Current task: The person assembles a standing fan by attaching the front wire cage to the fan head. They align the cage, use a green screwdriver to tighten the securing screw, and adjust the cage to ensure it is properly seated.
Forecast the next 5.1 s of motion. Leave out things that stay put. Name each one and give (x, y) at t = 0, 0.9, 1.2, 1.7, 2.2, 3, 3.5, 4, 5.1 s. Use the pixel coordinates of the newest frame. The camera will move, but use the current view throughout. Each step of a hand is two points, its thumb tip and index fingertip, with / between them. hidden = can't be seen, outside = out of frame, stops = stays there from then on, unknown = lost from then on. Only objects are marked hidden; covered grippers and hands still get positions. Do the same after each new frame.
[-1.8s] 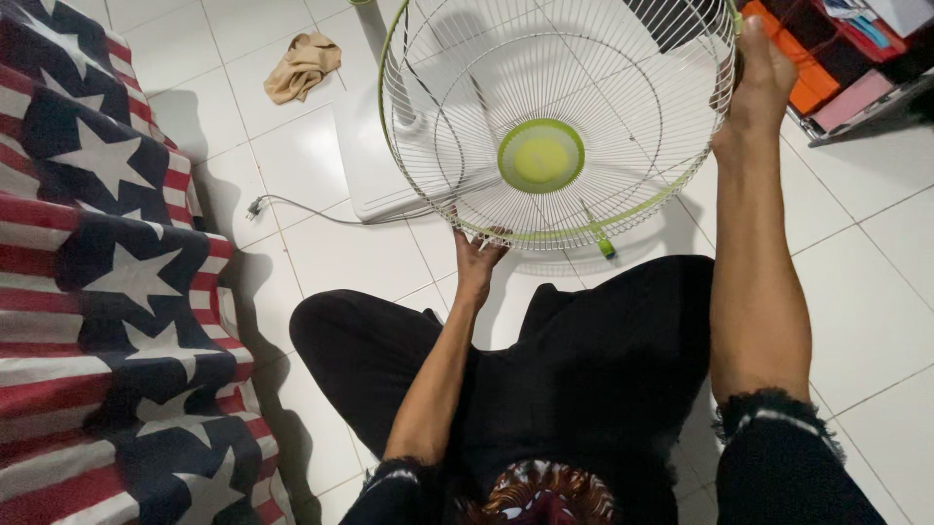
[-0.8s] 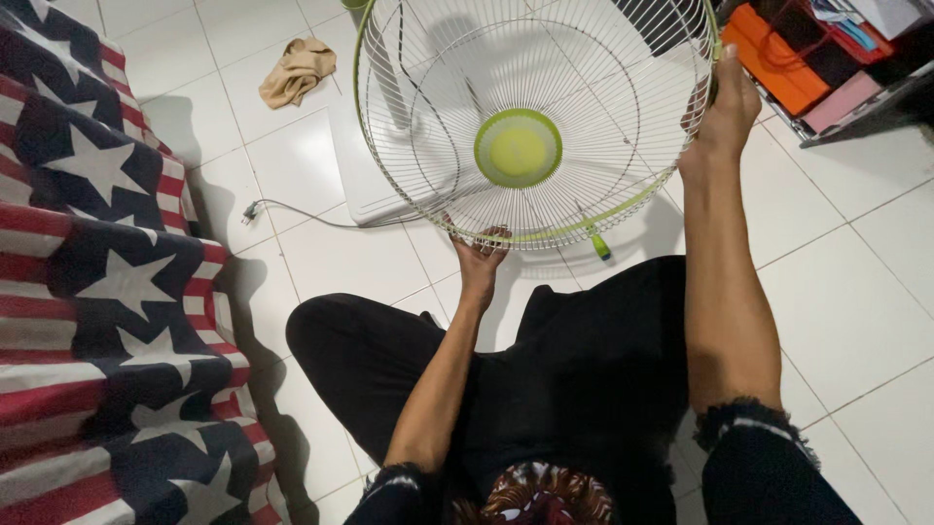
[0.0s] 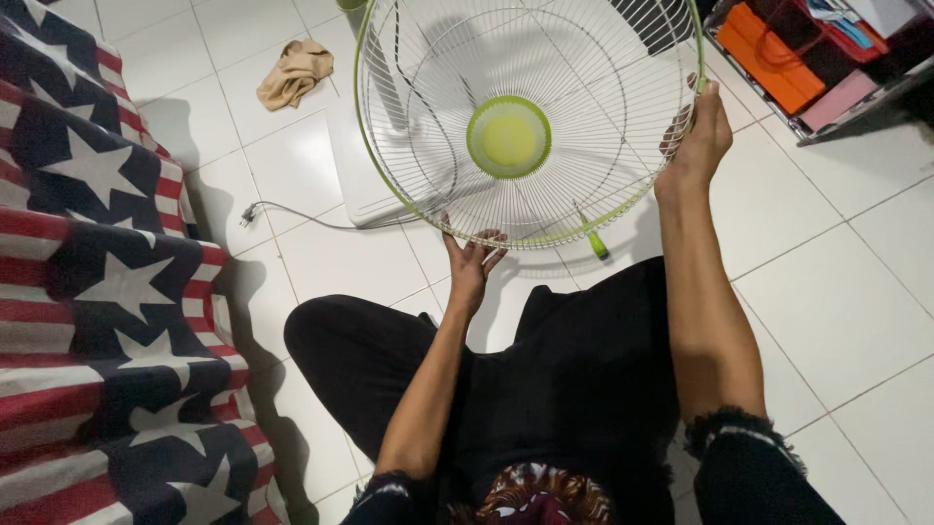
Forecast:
white wire fan cage with green hub: (521, 105) (485, 190) (481, 204) (472, 207) (473, 206) (464, 194) stops
green plastic rim ring: (528, 83) (488, 169) (483, 181) (472, 185) (474, 185) (460, 176) (460, 177) (467, 182) (466, 187)
green screwdriver: (594, 238) (594, 238) (594, 238) (594, 238) (594, 238) (594, 238) (580, 233) (594, 122) (510, 120)
left hand: (485, 244)/(447, 217) (519, 285)/(513, 292) (450, 149)/(437, 128) (447, 131)/(439, 131) (450, 132)/(446, 124) (419, 115)/(411, 115) (427, 121)/(417, 118) (436, 132)/(424, 130) (433, 133)/(425, 133)
right hand: (716, 82)/(688, 80) (519, 120)/(518, 111) (490, 130)/(490, 123) (475, 129)/(475, 126) (468, 133)/(468, 117) (622, 142)/(620, 145) (585, 248)/(593, 240) (601, 146)/(606, 130) (536, 135)/(536, 117)

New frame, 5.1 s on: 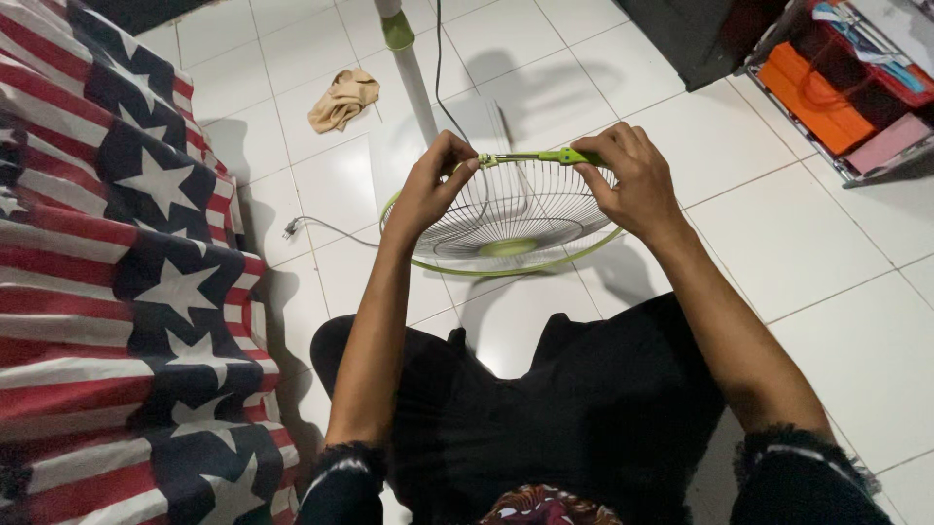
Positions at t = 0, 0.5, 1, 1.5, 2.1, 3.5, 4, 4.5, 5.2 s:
right hand: (577, 167)/(578, 149) (577, 168)/(576, 149) (578, 162)/(579, 143) (572, 166)/(579, 148) (569, 152)/(575, 157) (563, 168)/(562, 149) (562, 174)/(571, 151) (557, 183)/(570, 155) (557, 170)/(562, 160)

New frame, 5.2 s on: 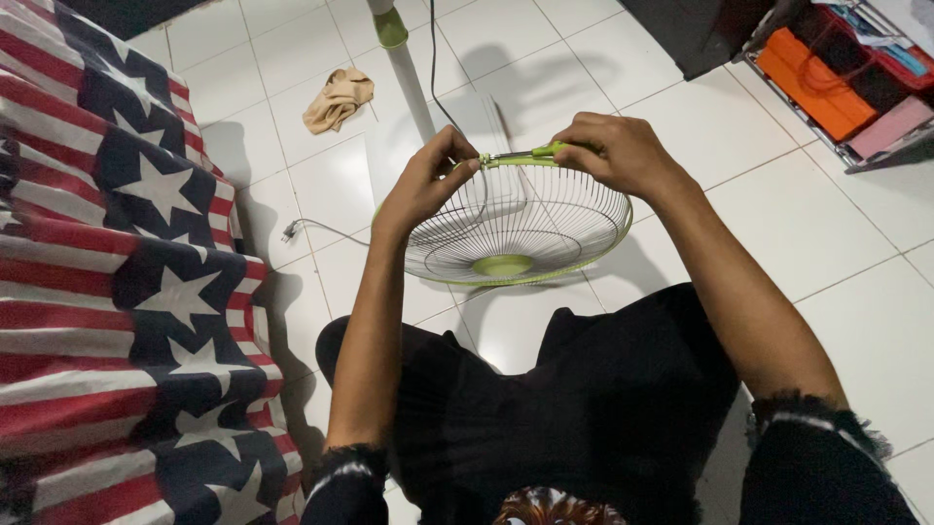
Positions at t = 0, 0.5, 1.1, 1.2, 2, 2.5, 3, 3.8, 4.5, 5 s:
white wire fan cage with green hub: (504, 226) (505, 228) (506, 228) (506, 228) (508, 225) (504, 227) (504, 225) (498, 209) (496, 197) (497, 200)
green plastic rim ring: (504, 220) (505, 222) (507, 225) (508, 225) (509, 216) (507, 219) (508, 219) (498, 206) stops
green screwdriver: (546, 152) (547, 153) (547, 156) (549, 156) (548, 157) (563, 157) (568, 165) (667, 133) (615, 278) (609, 279)
left hand: (478, 164)/(468, 163) (470, 151)/(468, 155) (479, 166)/(467, 165) (478, 167)/(468, 165) (477, 166)/(466, 158) (484, 173)/(483, 160) (481, 174)/(475, 159) (451, 145)/(438, 157) (447, 123)/(431, 140) (456, 123)/(440, 138)
right hand: (552, 163)/(557, 153) (550, 163)/(552, 155) (552, 166)/(553, 155) (552, 169)/(551, 153) (549, 169)/(553, 158) (552, 193)/(565, 166) (560, 187)/(575, 177) (655, 142)/(666, 145) (621, 252)/(631, 236) (498, 157)/(526, 92)

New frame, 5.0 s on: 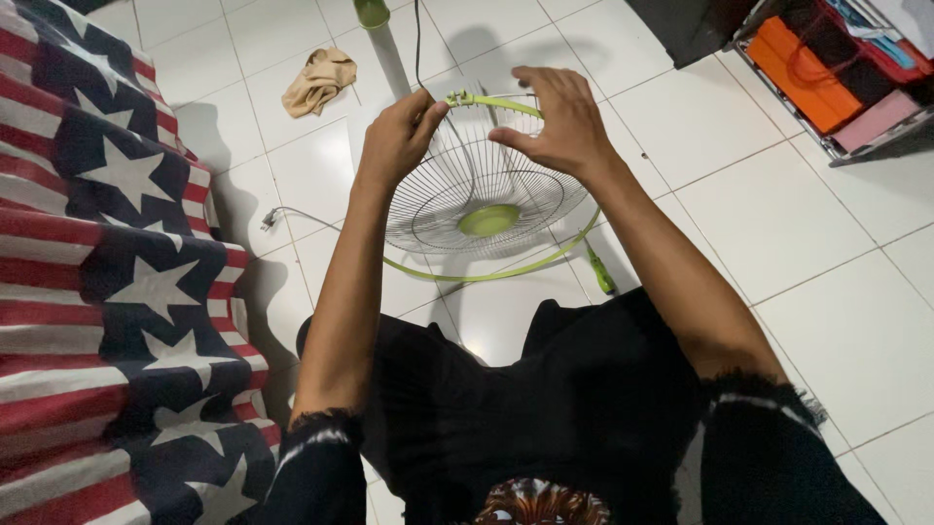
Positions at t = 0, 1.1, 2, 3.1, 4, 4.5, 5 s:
white wire fan cage with green hub: (486, 184) (514, 157) (499, 210) (504, 214) (548, 266) (542, 265) (532, 261)
green plastic rim ring: (485, 188) (535, 109) (504, 170) (486, 161) (472, 175) stops
left hand: (444, 104)/(428, 119) (346, 196)/(379, 180) (448, 142)/(437, 148) (420, 117)/(409, 104) (432, 128)/(430, 124) (437, 135)/(433, 132) (442, 139)/(441, 133)
right hand: (487, 139)/(516, 73) (637, 38)/(651, 93) (519, 114)/(562, 148) (496, 149)/(532, 147) (605, 246)/(637, 249) (592, 246)/(622, 250) (560, 233)/(597, 236)

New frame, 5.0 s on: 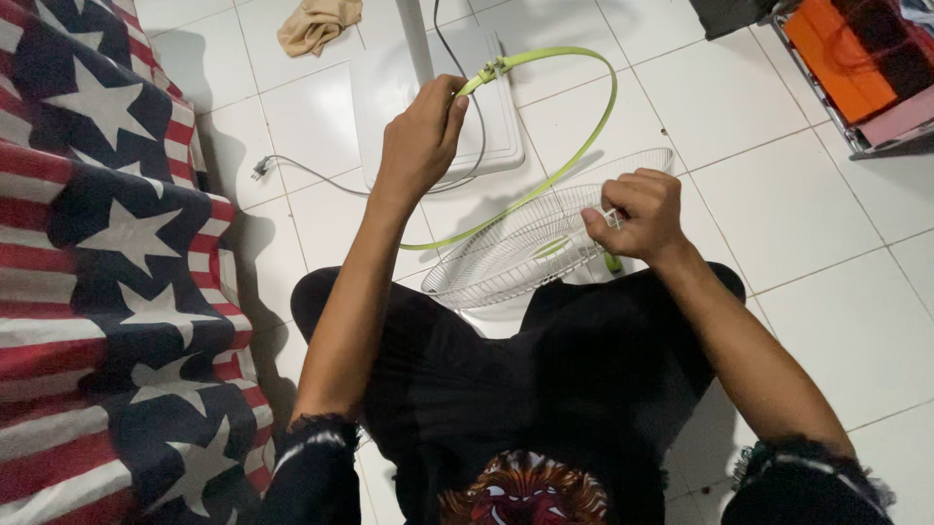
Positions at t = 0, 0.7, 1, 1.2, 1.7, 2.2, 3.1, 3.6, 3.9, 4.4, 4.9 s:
white wire fan cage with green hub: (549, 238) (511, 164) (505, 153) (502, 153) (502, 150) (504, 148) (506, 148) (506, 148) (502, 148) stops
green plastic rim ring: (496, 147) (482, 126) (486, 126) (491, 122) (491, 118) (493, 118) (498, 120) (501, 121) (500, 126) (496, 132) (492, 133)
left hand: (463, 98)/(461, 91) (408, 52)/(429, 62) (413, 54)/(437, 61) (418, 48)/(440, 56) (422, 45)/(444, 53) (428, 53)/(451, 53) (444, 65)/(459, 63) (445, 64)/(451, 72) (443, 68)/(447, 80) (422, 78)/(431, 89) (411, 82)/(423, 89)
right hand: (581, 210)/(620, 216) (504, 72)/(544, 95) (490, 58)/(529, 73) (475, 61)/(516, 71) (482, 55)/(519, 67) (484, 54)/(523, 58) (510, 38)/(521, 50) (518, 30)/(525, 48) (519, 36)/(532, 41) (572, 56)/(567, 34) (563, 62)/(564, 65)

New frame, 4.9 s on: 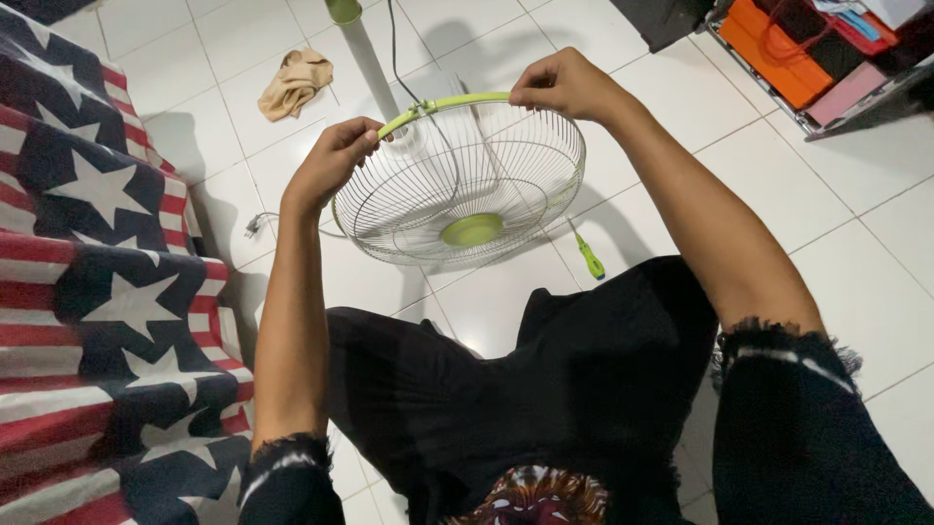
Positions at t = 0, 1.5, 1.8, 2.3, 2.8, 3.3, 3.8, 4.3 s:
white wire fan cage with green hub: (463, 187) (448, 184) (447, 182) (444, 182) (440, 181) (444, 181) stops
green plastic rim ring: (458, 172) (445, 172) (445, 171) (440, 172) (435, 169) (439, 170) stops
left hand: (376, 136)/(388, 140) (350, 140)/(362, 144) (352, 135)/(363, 142) (344, 134)/(356, 140) (341, 133)/(352, 138) (342, 139)/(353, 145) (350, 139)/(360, 140) (463, 122)/(452, 60)
right hand: (514, 101)/(517, 103) (566, 141)/(560, 134) (567, 138)/(564, 145) (569, 165)/(563, 158) (563, 160)/(553, 160) (522, 133)/(537, 72) (445, 166)/(446, 89) (459, 154)/(464, 65)

